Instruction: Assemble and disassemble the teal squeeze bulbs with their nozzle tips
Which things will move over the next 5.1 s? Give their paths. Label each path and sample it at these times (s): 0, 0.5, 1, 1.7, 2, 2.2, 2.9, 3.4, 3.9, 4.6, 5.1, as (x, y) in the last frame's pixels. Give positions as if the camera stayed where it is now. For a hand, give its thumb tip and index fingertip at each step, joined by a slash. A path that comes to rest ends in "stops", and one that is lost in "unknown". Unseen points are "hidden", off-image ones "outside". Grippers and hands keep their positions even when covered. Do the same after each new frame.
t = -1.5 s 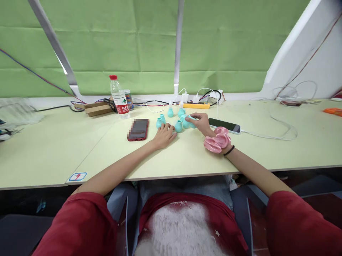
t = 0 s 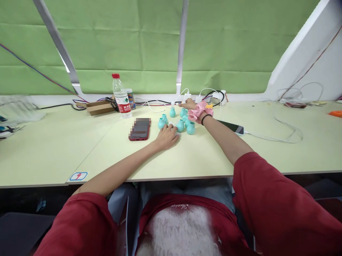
elongated teal squeeze bulb with clear nozzle: (183, 113) (181, 109) (179, 104) (195, 122) (204, 114) (194, 123) (192, 127) (190, 130) stops
round teal bulb with white nozzle tip: (173, 112) (169, 113) (165, 114) stops
left hand: (179, 135)/(177, 130) (179, 135)/(178, 130) (178, 133)/(176, 130) (184, 140)/(181, 120) (178, 137)/(178, 122) (178, 131)/(177, 121) (177, 126)/(171, 133) (174, 129)/(174, 129) (181, 132)/(180, 133) (181, 133)/(179, 134) (178, 131)/(178, 129)

